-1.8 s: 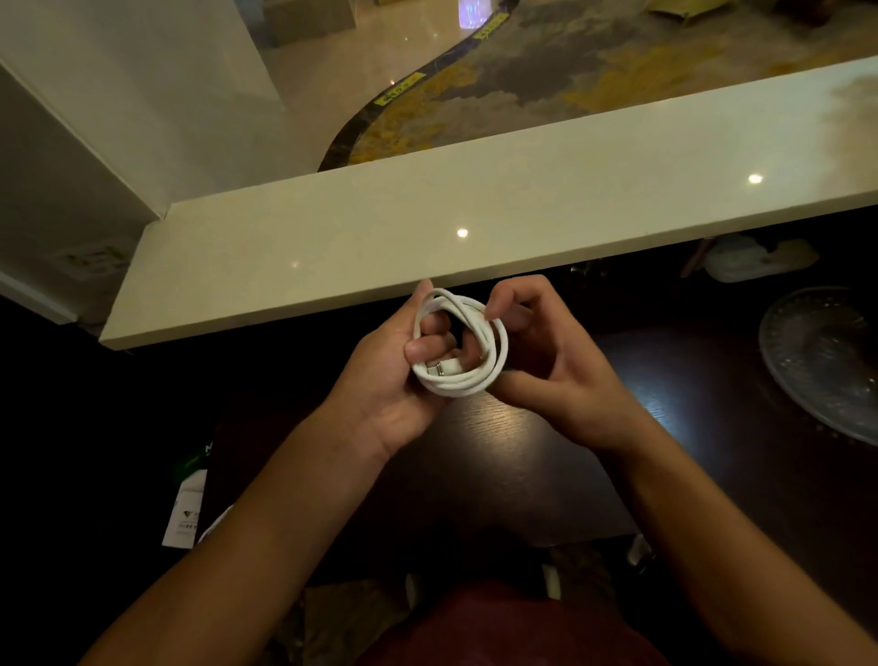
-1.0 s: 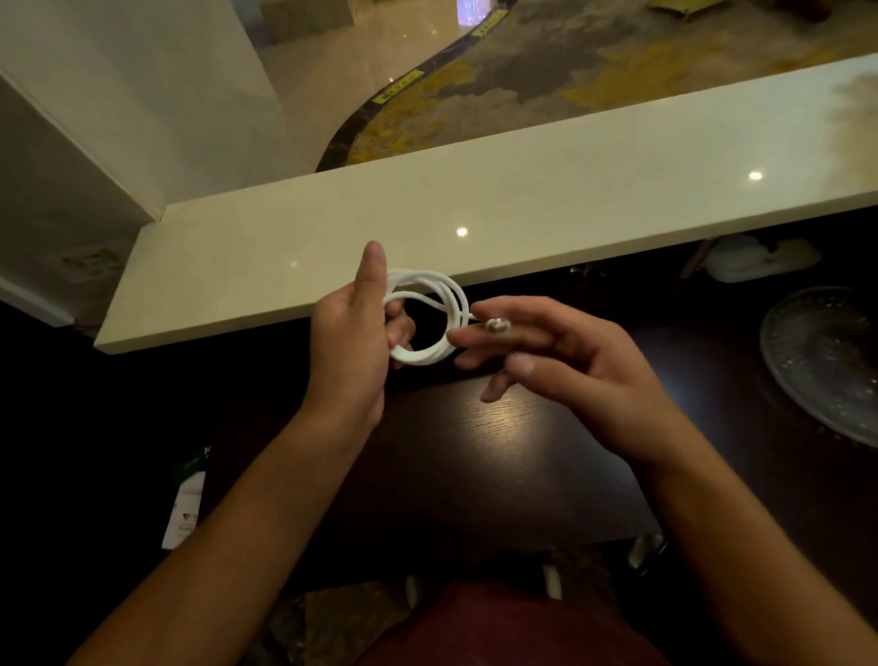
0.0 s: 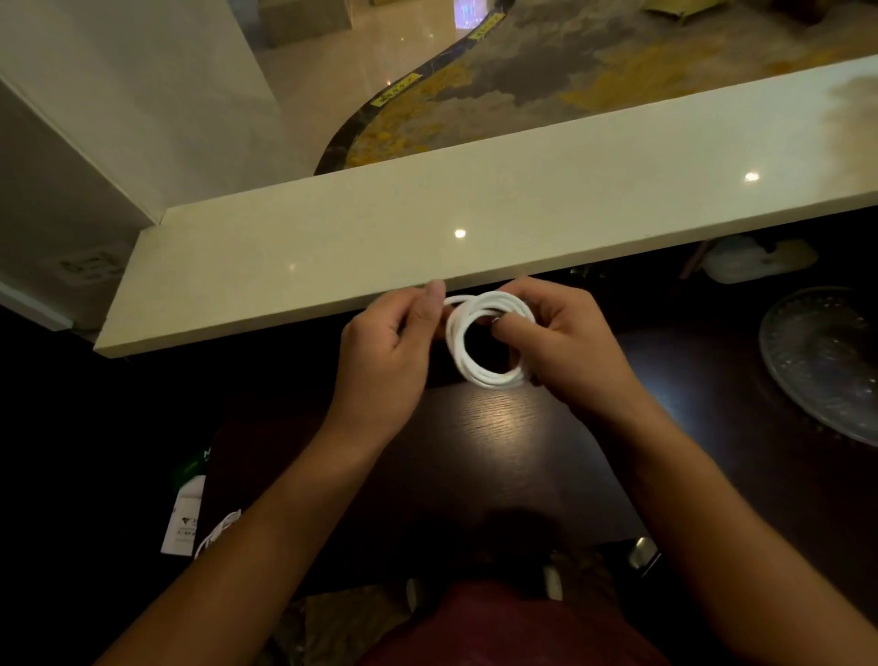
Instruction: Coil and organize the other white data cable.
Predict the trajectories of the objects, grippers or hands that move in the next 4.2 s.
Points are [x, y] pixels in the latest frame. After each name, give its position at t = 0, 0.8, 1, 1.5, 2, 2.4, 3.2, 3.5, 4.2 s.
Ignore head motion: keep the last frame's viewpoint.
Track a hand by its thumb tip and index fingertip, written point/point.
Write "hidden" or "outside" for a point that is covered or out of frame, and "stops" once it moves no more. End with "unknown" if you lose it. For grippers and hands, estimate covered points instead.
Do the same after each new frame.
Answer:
coiled white data cable: [491, 339] [489, 362] [480, 372] [450, 368] [462, 375] [457, 394] [372, 448] [286, 494] [213, 540]
left hand: [437, 284]/[453, 328] [494, 371]/[477, 339] [498, 378]/[477, 361] [466, 367]/[438, 366] [451, 371]/[446, 351] [437, 379]/[425, 370] [340, 443]/[352, 435] [257, 501]/[267, 493] [190, 542]/[194, 535]
right hand: [496, 323]/[481, 319] [487, 343]/[470, 340] [480, 349]/[467, 346] [475, 362]/[468, 342] [477, 362]/[477, 347] [472, 386]/[473, 375] [393, 440]/[393, 419] [308, 476]/[306, 466] [227, 527]/[227, 522]

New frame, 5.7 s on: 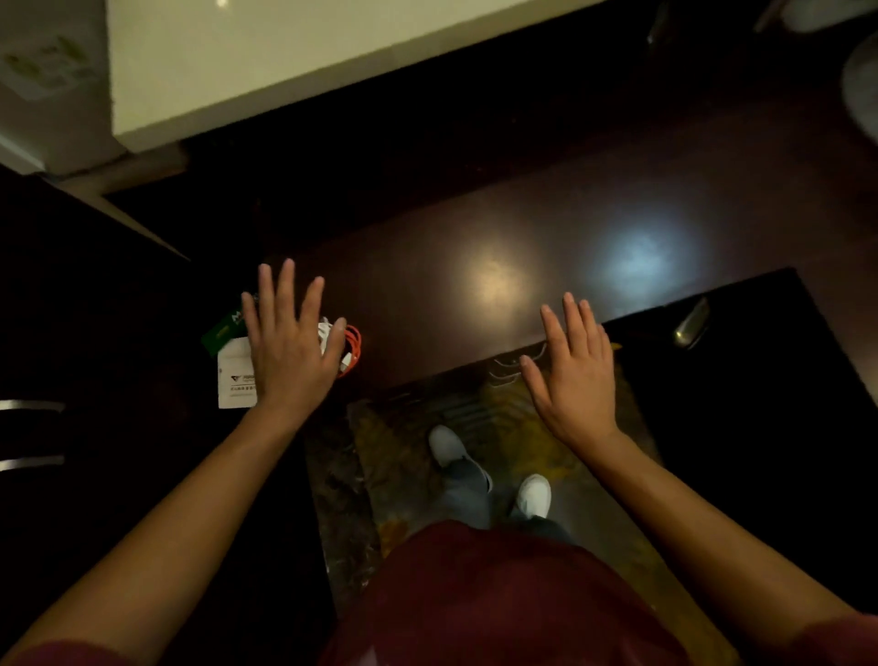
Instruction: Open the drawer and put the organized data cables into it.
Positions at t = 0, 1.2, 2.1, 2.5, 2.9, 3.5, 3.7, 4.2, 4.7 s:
coiled white data cable: [329, 339] [329, 339] [329, 339] [329, 339] [329, 339] [329, 339] [329, 339] [329, 339] [309, 348]
dark wooden drawer with metal handle: [494, 368] [525, 354] [549, 381] [554, 416] [549, 426] stops
left hand: [339, 319]/[311, 281] [490, 291]/[501, 256] [489, 299]/[502, 260] [501, 300]/[501, 261] [504, 297]/[504, 254] [345, 284]/[325, 232] [276, 304]/[249, 257] [271, 328]/[264, 316] [282, 318]/[309, 333]
right hand: [527, 356]/[553, 309] [522, 362]/[534, 365] [543, 427]/[534, 439] [559, 479]/[552, 490] [627, 508]/[658, 493] [545, 332]/[588, 275] [461, 304]/[489, 253] [339, 315]/[370, 300] [325, 321]/[337, 324]

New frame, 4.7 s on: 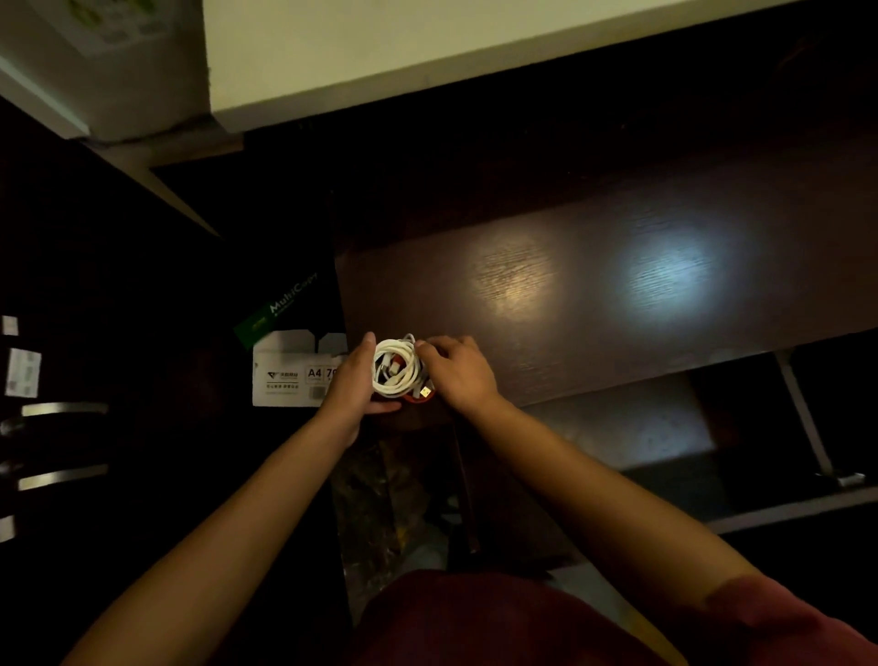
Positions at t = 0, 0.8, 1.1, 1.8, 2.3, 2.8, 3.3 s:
coiled white data cable: [397, 368] [554, 411] [617, 455] [570, 439] [611, 450] stops
bunch of coiled red and white cables: [414, 378] [559, 425] [620, 467] [572, 443] [620, 454] stops
dark wooden drawer with metal handle: [645, 456] [645, 456] [645, 456] [645, 456] [645, 456] [645, 456] [665, 437]
left hand: [371, 334]/[391, 349] [536, 371]/[548, 385] [601, 416]/[618, 434] [559, 419]/[563, 428] [586, 434]/[575, 422] [593, 381]/[600, 343] [578, 351]/[582, 308]
right hand: [419, 340]/[422, 341] [584, 388]/[561, 396] [644, 433]/[616, 427] [585, 417]/[579, 427] [665, 430]/[657, 414] [653, 546]/[628, 539] [629, 491]/[617, 499]

